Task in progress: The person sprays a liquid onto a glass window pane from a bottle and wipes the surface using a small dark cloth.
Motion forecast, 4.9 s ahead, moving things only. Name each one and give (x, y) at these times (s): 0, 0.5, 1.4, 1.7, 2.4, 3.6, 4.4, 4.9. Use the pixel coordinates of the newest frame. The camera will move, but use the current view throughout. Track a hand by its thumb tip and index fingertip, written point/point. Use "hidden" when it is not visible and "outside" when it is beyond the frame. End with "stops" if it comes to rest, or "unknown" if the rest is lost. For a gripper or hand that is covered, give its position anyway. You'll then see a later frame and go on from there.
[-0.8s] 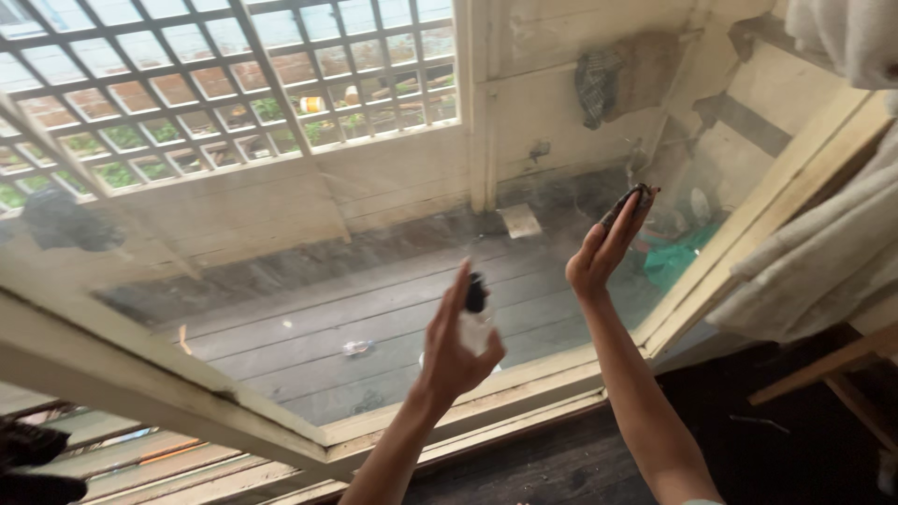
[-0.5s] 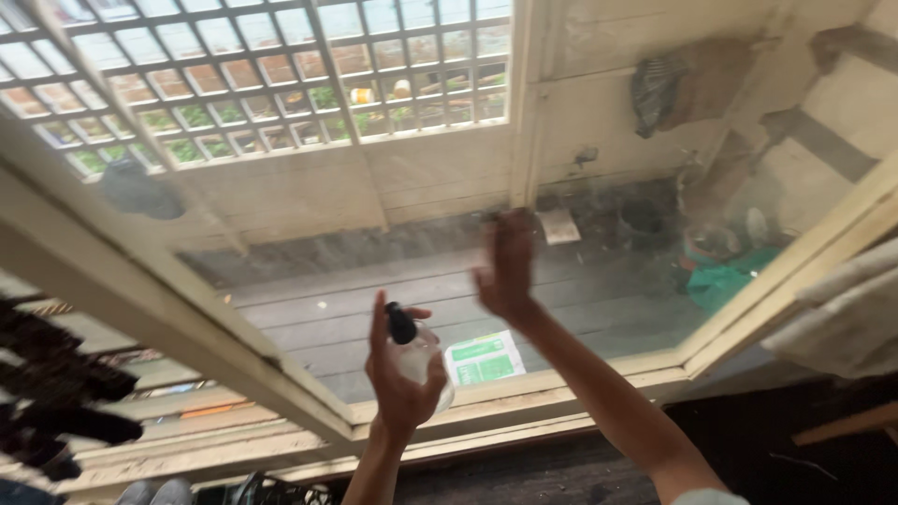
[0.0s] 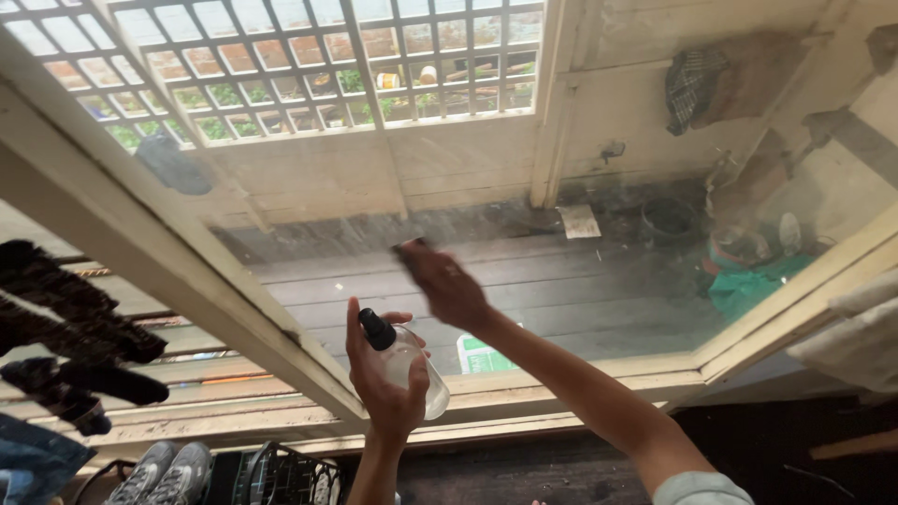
clear spray bottle with black nozzle: (404, 365) (456, 350) (302, 431) (298, 433) (439, 372) (367, 415) (443, 368) (420, 364)
small dark cloth: (413, 254) (719, 224) (306, 272) (283, 286) (677, 228) (377, 291) (704, 233) (705, 232)
left hand: (417, 357)/(352, 301) (468, 344)/(420, 282) (311, 416)/(232, 377) (306, 422)/(226, 384) (449, 367)/(404, 306) (378, 406)/(316, 356) (455, 363)/(419, 298) (434, 359)/(392, 298)
right hand: (431, 279)/(405, 254) (695, 236)/(742, 208) (305, 318)/(296, 274) (312, 303)/(277, 283) (649, 243)/(691, 214) (374, 322)/(369, 289) (676, 254)/(709, 224) (681, 248)/(734, 219)

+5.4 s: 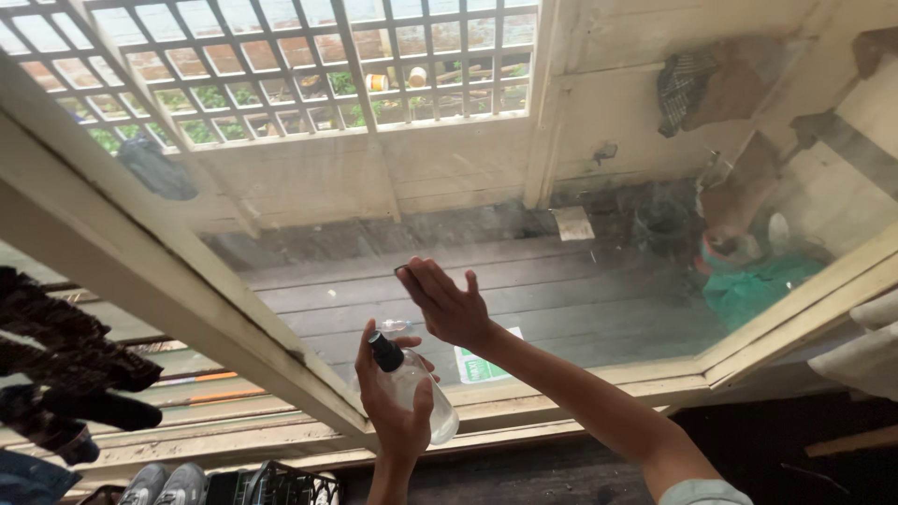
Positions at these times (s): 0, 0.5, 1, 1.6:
clear spray bottle with black nozzle: (411, 386) (445, 381) (457, 387) (428, 388)
small dark cloth: (410, 276) (588, 243) (712, 235) (414, 259)
left hand: (427, 380)/(372, 323) (459, 375)/(412, 314) (470, 381)/(425, 319) (441, 380)/(387, 321)
right hand: (432, 292)/(409, 268) (579, 261)/(600, 231) (688, 250)/(736, 223) (438, 269)/(404, 256)

